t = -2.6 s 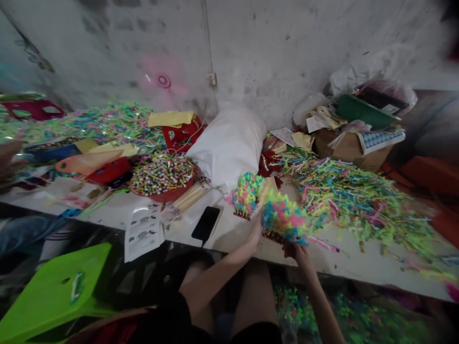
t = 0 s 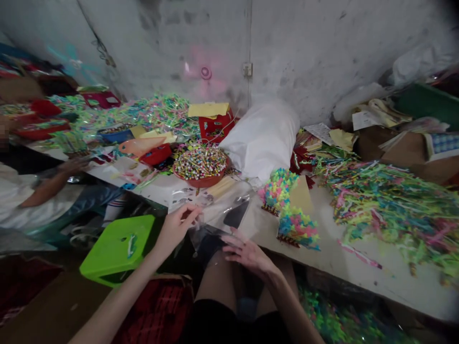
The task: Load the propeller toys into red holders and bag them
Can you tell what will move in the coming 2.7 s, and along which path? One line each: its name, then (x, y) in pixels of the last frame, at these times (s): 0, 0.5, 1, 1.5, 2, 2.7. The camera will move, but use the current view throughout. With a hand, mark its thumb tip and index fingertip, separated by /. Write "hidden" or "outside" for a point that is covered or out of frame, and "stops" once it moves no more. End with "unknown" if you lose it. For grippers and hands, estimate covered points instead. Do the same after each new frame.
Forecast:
clear plastic bag: (219, 218) (244, 281) (266, 297) (249, 271) (261, 286) (258, 293)
right hand: (247, 252)/(231, 228) (265, 282)/(269, 295) (293, 287)/(294, 294) (271, 270)/(273, 248) (264, 276)/(264, 276) (279, 297)/(274, 291)

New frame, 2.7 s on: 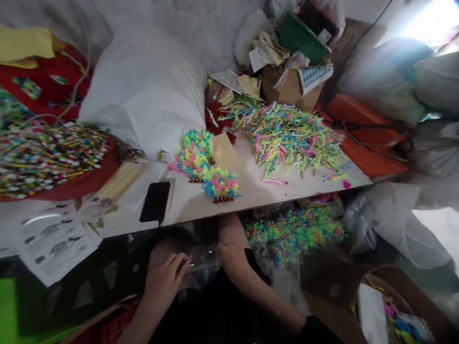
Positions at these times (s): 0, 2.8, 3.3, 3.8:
clear plastic bag: (202, 265) (219, 267) (237, 270) (207, 262)
left hand: (188, 262)/(189, 267) (214, 255)/(209, 250) unknown
right hand: (223, 253)/(218, 251) (235, 260)/(233, 259) (246, 256)/(243, 268) unknown

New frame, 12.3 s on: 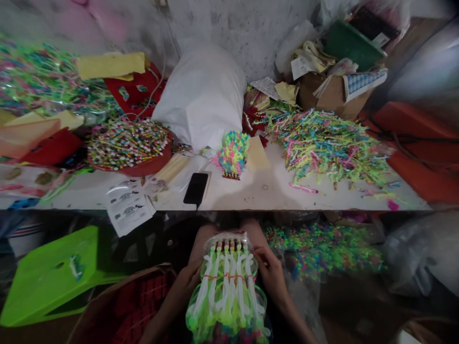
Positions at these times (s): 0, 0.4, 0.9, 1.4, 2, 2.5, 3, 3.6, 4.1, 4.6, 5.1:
bundle of colorful propeller toys in red holders: (228, 291) (229, 292) (235, 290) (242, 286) (241, 286) (238, 291) (241, 295) (255, 278) (256, 261) (256, 260) (245, 253)
clear plastic bag: (228, 247) (230, 248) (233, 255) (241, 257) (241, 265) (239, 277) (242, 287) (254, 284) (256, 268) (258, 263) (244, 258)
left hand: (207, 265)/(211, 273) (205, 262)/(205, 274) (211, 261)/(209, 257) (222, 269)/(222, 259) (218, 270)/(216, 273) (221, 278)/(219, 277) unknown
right hand: (255, 254)/(252, 259) (259, 257)/(259, 258) (254, 258)/(258, 261) (267, 258)/(262, 261) (268, 263)/(263, 258) (268, 280)/(265, 282) (275, 298)/(272, 294) (287, 286)/(284, 298) (287, 264)/(294, 291) (294, 253)/(301, 271) (247, 278)/(239, 270)

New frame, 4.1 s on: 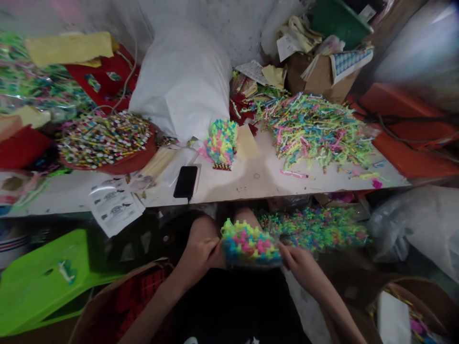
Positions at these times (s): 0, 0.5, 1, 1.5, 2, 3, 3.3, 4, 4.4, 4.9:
bundle of colorful propeller toys in red holders: (248, 246) (249, 245) (238, 240) (240, 249) (238, 252) (241, 263) (249, 267) (249, 272) (248, 276) (260, 246)
clear plastic bag: (249, 252) (251, 247) (238, 245) (239, 254) (239, 259) (241, 270) (249, 275) (249, 278) (248, 281) (260, 248)
left hand: (221, 244)/(221, 250) (226, 240)/(223, 251) (221, 242)/(217, 256) (225, 270)/(230, 264) (217, 268)/(216, 265) (212, 286)/(216, 284) (223, 295)/(221, 290) (220, 289)/(216, 274) (218, 276)/(215, 272) (219, 249)/(220, 257)
right hand: (278, 245)/(285, 268) (284, 235)/(291, 250) (241, 262)/(234, 256) (232, 275)/(229, 274) (260, 274)/(256, 273) (268, 284)/(265, 279) (279, 283)/(274, 280) (282, 295)/(288, 296) (284, 295)/(285, 299) (299, 262)/(293, 265)

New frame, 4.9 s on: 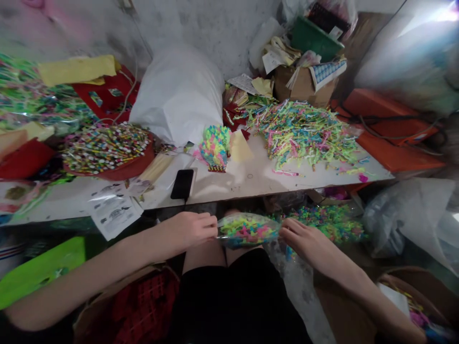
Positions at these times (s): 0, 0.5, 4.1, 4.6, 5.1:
bundle of colorful propeller toys in red holders: (248, 230) (275, 237) hidden hidden hidden
clear plastic bag: (248, 232) (277, 239) hidden hidden hidden
left hand: (211, 233)/(212, 242) (241, 221)/(246, 225) (157, 181)/(154, 180) unknown
right hand: (284, 243)/(279, 247) (311, 251)/(312, 262) unknown

